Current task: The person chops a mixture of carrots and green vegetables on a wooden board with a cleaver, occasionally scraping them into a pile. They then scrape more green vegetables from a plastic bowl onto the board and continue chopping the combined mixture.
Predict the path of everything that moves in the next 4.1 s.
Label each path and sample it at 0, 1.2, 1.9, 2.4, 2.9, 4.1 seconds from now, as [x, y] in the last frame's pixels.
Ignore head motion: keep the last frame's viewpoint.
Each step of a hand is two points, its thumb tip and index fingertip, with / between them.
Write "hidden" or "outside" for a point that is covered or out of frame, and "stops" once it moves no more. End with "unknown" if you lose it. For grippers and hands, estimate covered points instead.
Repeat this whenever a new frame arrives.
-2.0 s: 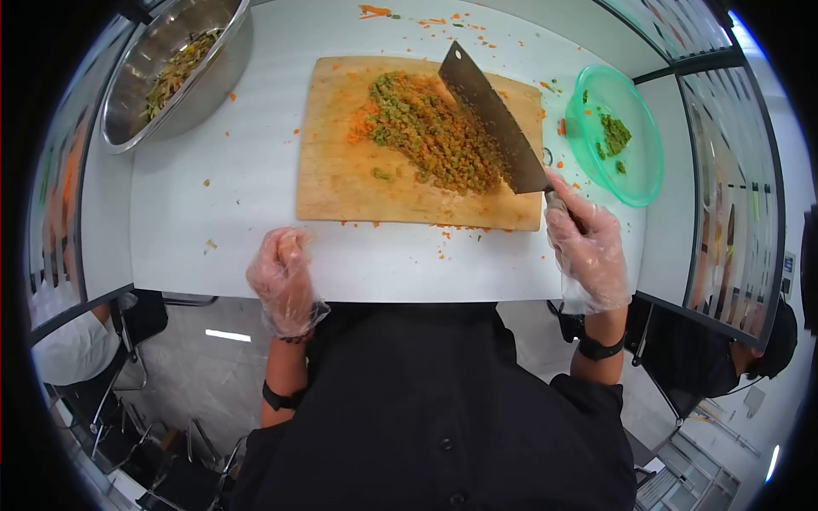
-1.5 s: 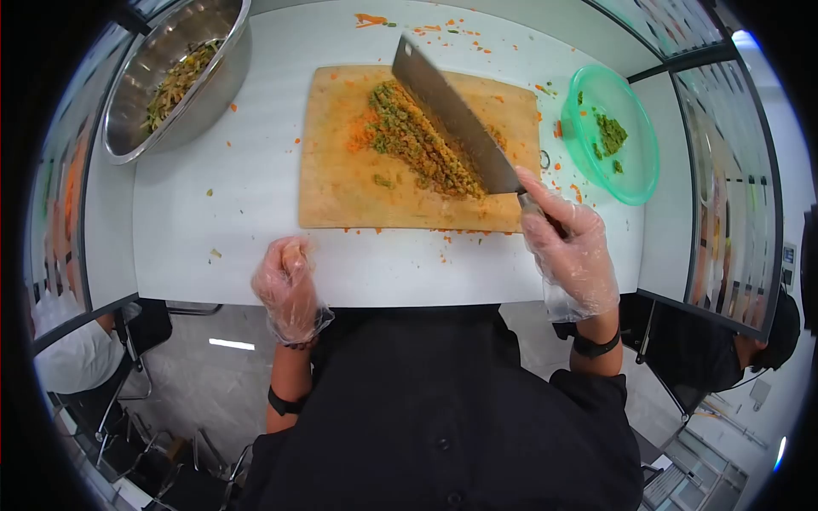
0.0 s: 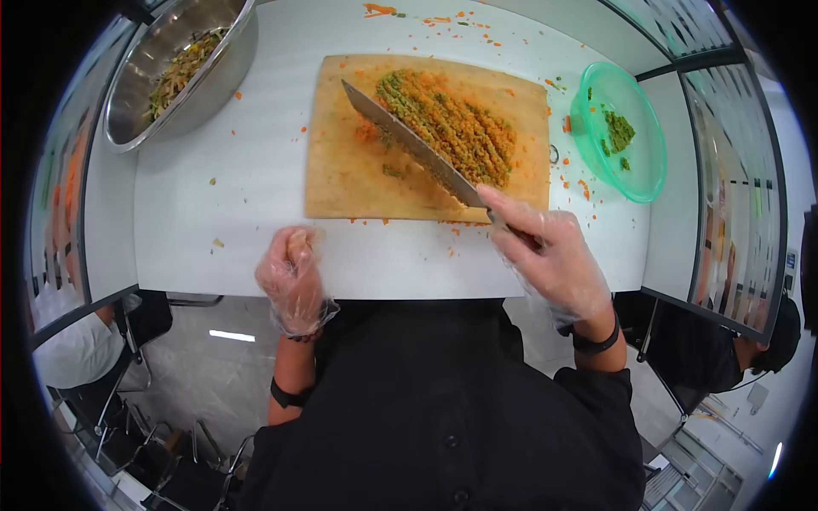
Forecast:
steel cleaver: [414, 146] [487, 103] [508, 120] [557, 163] [513, 134] [445, 120]
pile of minced carrots and greens: [447, 128] [447, 128] [447, 128] [447, 128] [443, 125] [407, 138]
right hand: [500, 235]/[482, 189] [546, 212]/[542, 167] [561, 219]/[559, 176] [576, 255]/[584, 217] [518, 229]/[534, 184] [501, 200]/[499, 135]

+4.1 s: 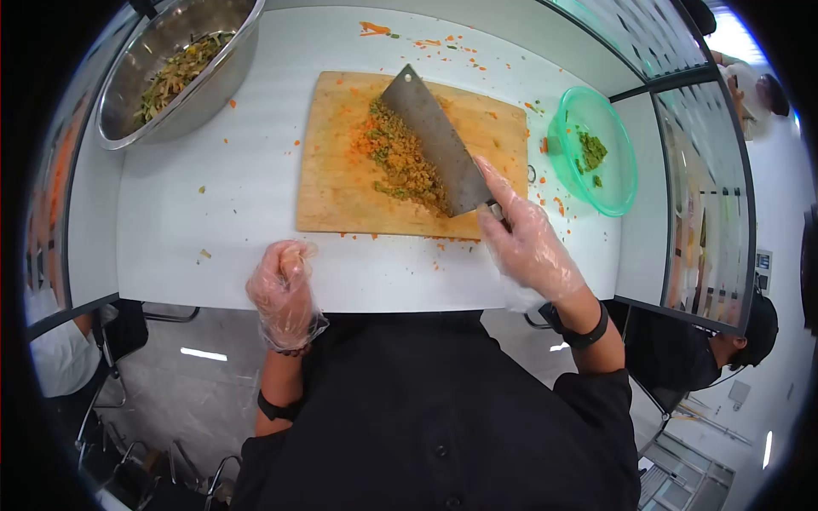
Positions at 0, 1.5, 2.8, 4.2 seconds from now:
steel cleaver: [438, 141] [404, 186] [418, 170] [440, 120]
right hand: [489, 215]/[488, 156] [510, 244]/[473, 204] [506, 199]/[471, 160] [501, 172]/[481, 121]

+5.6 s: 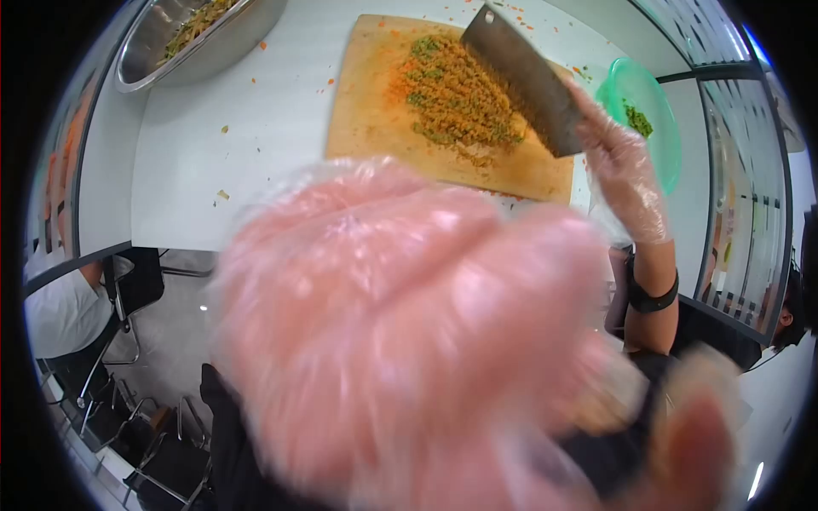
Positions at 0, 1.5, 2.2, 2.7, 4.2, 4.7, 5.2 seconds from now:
steel cleaver: [527, 80] [497, 79] [471, 91] [466, 84] [539, 91] [581, 163] [518, 87]
pile of minced carrots and greens: [458, 97] [458, 97] [458, 97] [458, 97] [458, 97] [458, 97] [469, 78]
left hand: [574, 332]/[594, 292] [330, 182]/[310, 143] [337, 180]/[303, 145] [330, 184]/[301, 144] [316, 186]/[303, 149] [318, 190]/[310, 152] [317, 189]/[312, 156]
right hand: [575, 127]/[566, 82] [558, 153]/[546, 97] [542, 158]/[523, 103] [541, 144]/[517, 83] [585, 141]/[583, 105] [593, 211]/[601, 192] [538, 138]/[555, 95]

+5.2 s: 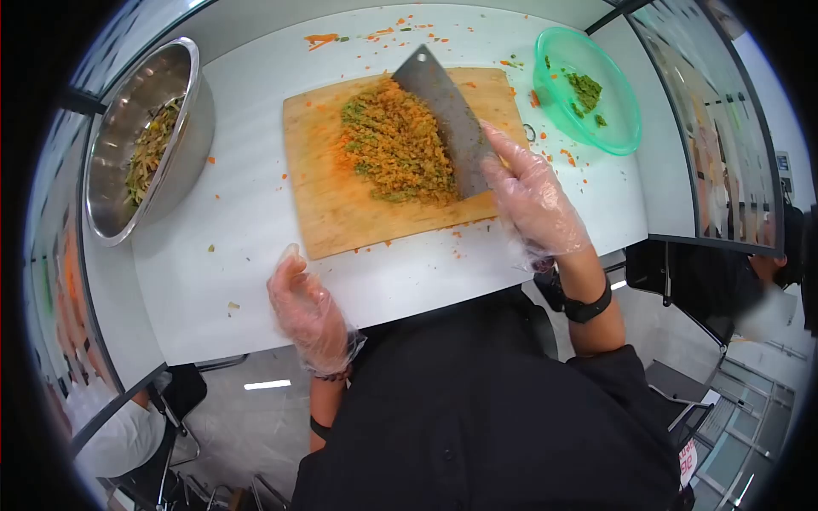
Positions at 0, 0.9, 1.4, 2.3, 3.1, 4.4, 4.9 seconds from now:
steel cleaver: [447, 120] [397, 138] [402, 121] [424, 102] [382, 151] [352, 180] [384, 130]
right hand: [483, 163]/[486, 111] [467, 164]/[446, 126] [471, 152]/[446, 115] [489, 149]/[467, 110] [450, 184]/[423, 143] [435, 216]/[400, 178] [456, 174]/[433, 133]

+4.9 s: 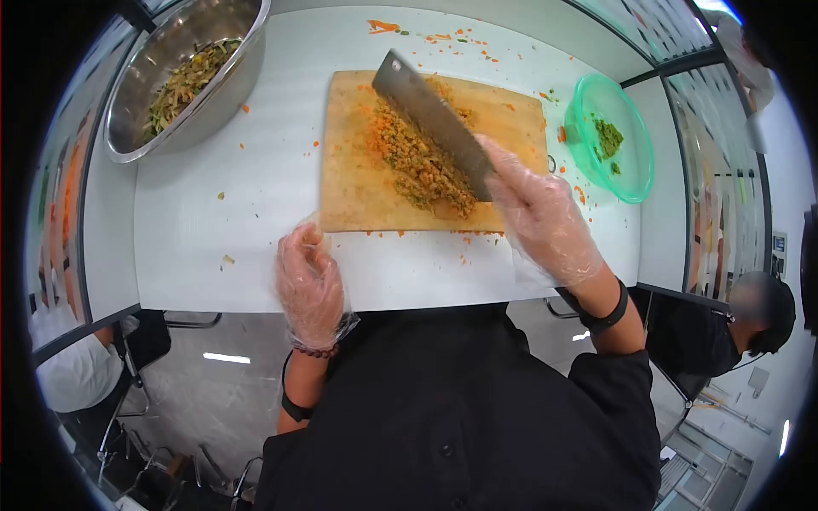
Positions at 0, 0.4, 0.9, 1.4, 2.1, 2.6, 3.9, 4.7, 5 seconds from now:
steel cleaver: [436, 124] [455, 119] [485, 116] [493, 126] [458, 100] [476, 99] [521, 158] [460, 194] [444, 186]
pile of minced carrots and greens: [418, 153] [418, 153] [418, 153] [418, 153] [418, 153] [418, 153] [435, 144] stops
right hand: [491, 181]/[480, 139] [508, 172]/[500, 133] [530, 169]/[527, 136] [536, 167]/[529, 138] [504, 130]/[497, 103] [520, 142]/[514, 115] [546, 192]/[554, 179] [525, 204]/[549, 199] [513, 191]/[537, 188]

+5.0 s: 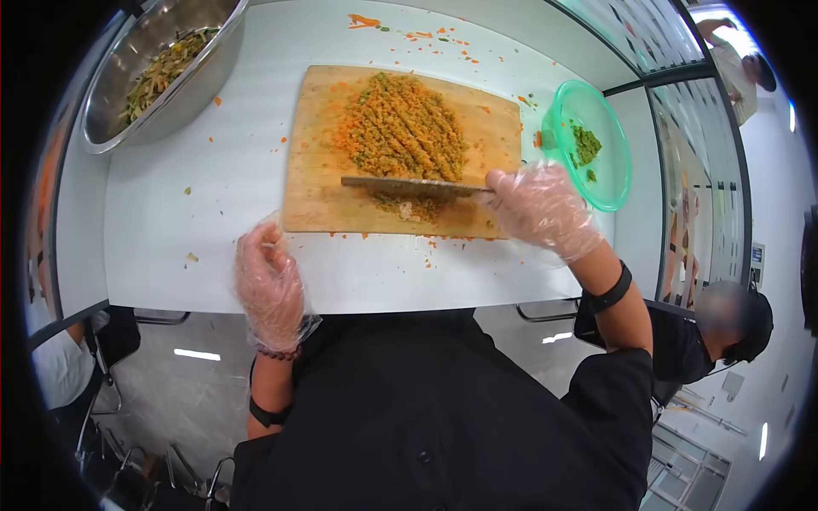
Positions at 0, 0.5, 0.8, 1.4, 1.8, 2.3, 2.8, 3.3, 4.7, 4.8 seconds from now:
steel cleaver: [412, 188] [416, 139] [407, 135] [411, 108] [427, 83] [478, 60] [422, 70] [419, 117] [437, 105] [441, 116]
pile of minced carrots and greens: [403, 138] [403, 138] [403, 138] [403, 138] [403, 138] [403, 138] [403, 138] [400, 166] [397, 159] [397, 159]
right hand: [483, 196]/[508, 193] [484, 161]/[507, 163] [475, 148]/[503, 152] [473, 114]/[498, 125] [480, 102]/[505, 115] [525, 95]/[533, 114] [477, 106]/[497, 109] [488, 134]/[513, 138] [481, 137]/[507, 154] [490, 138]/[512, 154]

